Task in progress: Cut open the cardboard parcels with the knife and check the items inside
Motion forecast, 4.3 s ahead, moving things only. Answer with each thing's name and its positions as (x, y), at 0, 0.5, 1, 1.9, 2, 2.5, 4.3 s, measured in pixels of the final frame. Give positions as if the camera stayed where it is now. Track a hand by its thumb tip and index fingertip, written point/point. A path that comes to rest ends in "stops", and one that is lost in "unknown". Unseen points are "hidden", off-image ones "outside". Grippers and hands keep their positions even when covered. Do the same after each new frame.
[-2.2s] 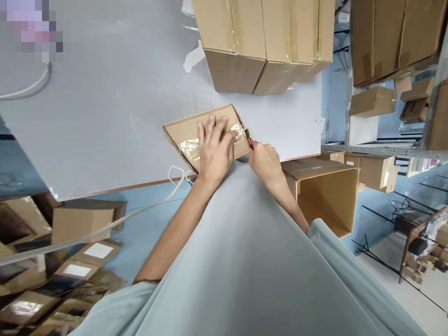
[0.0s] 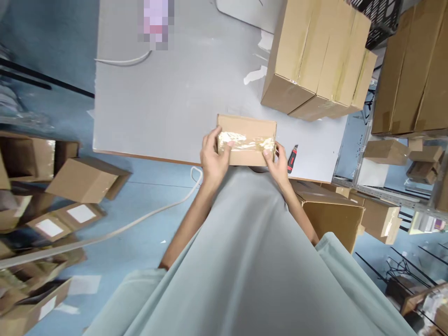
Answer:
taped cardboard parcel: (246, 141) (214, 124) (257, 134) (256, 144) (254, 144) (258, 142) (254, 147)
left hand: (231, 142)/(218, 127) (171, 126)/(163, 122) unknown
right hand: (268, 149)/(272, 140) (257, 137)/(252, 141) (283, 148)/(283, 148) (262, 153)/(263, 128) (265, 151)/(261, 128) (271, 147)/(273, 137) (284, 152)/(282, 143)

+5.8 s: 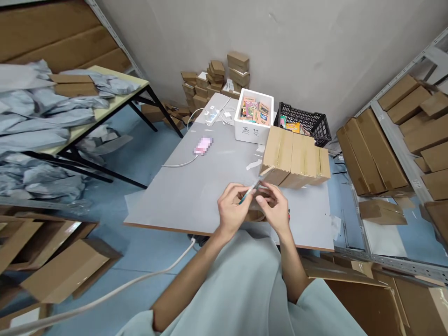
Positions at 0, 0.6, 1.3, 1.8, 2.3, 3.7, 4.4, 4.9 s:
small blue cartoon booklet: (255, 187) (254, 177) (258, 167) (267, 170) (264, 167) (252, 173) (257, 169) (258, 172)
left hand: (253, 190)/(251, 192) (243, 181)/(241, 180) (241, 174)/(241, 178) (263, 186)/(260, 181) (259, 183)/(257, 174) (243, 173)/(254, 174) (254, 176)/(252, 180) (255, 176)/(250, 184)
right hand: (255, 196)/(260, 185) (268, 179)/(267, 175) (262, 173)/(259, 178) (262, 167)/(255, 163) unknown

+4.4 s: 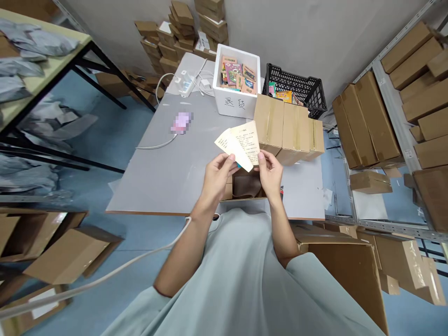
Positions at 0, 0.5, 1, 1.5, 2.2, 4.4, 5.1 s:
taped cardboard parcel: (244, 186) (244, 186) (244, 186) (244, 186) (244, 186) (71, 247) outside
small blue cartoon booklet: (239, 146) (243, 149) (244, 151) (264, 162) (252, 175) hidden hidden
left hand: (236, 154)/(236, 158) (237, 153)/(234, 163) (239, 152)/(239, 156) (262, 175)/(266, 173) (234, 177)/(234, 175) outside outside
right hand: (259, 154)/(255, 151) (251, 156)/(253, 147) (247, 157)/(249, 150) (254, 154)/(239, 157) (251, 172)/(252, 171) (62, 249)/(73, 249) outside

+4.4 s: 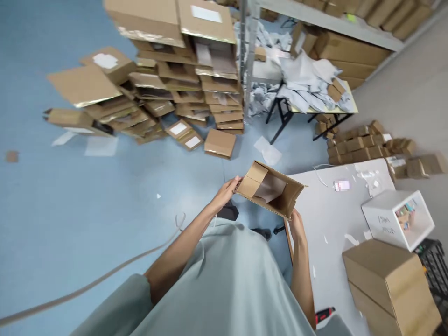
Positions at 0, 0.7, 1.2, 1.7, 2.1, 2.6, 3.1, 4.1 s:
taped cardboard parcel: (270, 189) (216, 151) (215, 149) (212, 138) (212, 138) (212, 138) (212, 138) hidden
left hand: (239, 175)/(245, 179) (161, 121)/(176, 130) (184, 118)/(188, 122) (174, 122)/(176, 123) (189, 116)/(191, 117) (266, 189)/(267, 187) (324, 287)/(321, 276) outside/(369, 332)
right hand: (289, 207)/(283, 205) (226, 138)/(228, 140) (216, 123)/(220, 131) (223, 129)/(226, 134) (218, 129)/(220, 132) (272, 209)/(270, 208) (326, 292)/(319, 281) outside

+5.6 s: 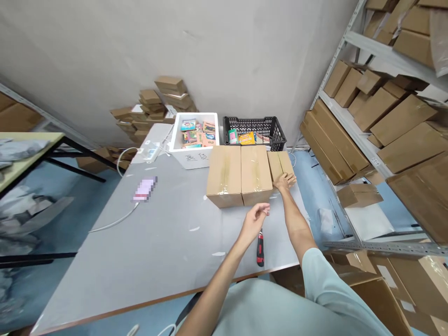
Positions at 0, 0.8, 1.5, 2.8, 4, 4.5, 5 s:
small taped cardboard parcel with white labels: (281, 168) (296, 194) (186, 259) (185, 247) (175, 251) (180, 254) (187, 252)
left hand: (268, 209)/(268, 206) (250, 227)/(252, 222) (163, 254)/(170, 242) (159, 271)/(158, 258) (137, 265)/(143, 256) (144, 269)/(151, 261) unknown
right hand: (269, 182)/(285, 173) (288, 208)/(307, 204) (198, 306)/(209, 260) (208, 262)/(222, 248) (211, 248)/(221, 239) (214, 251)/(221, 244) (211, 267)/(217, 255)

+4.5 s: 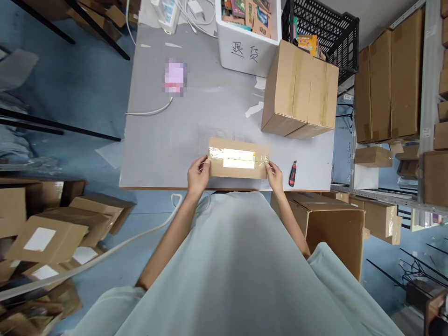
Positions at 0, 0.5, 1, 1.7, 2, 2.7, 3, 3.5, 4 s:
small taped cardboard parcel with white labels: (239, 159) (237, 159) (238, 153) (235, 158) (234, 153) (233, 157) (249, 158) (254, 157) (240, 158)
right hand: (268, 165)/(266, 161) (257, 175)/(258, 168) (265, 164)/(263, 157) (263, 173)/(258, 172) (264, 165)/(264, 161) (262, 159)/(261, 159) (283, 162)/(283, 160) (273, 161)/(274, 153) (258, 163)/(255, 159)

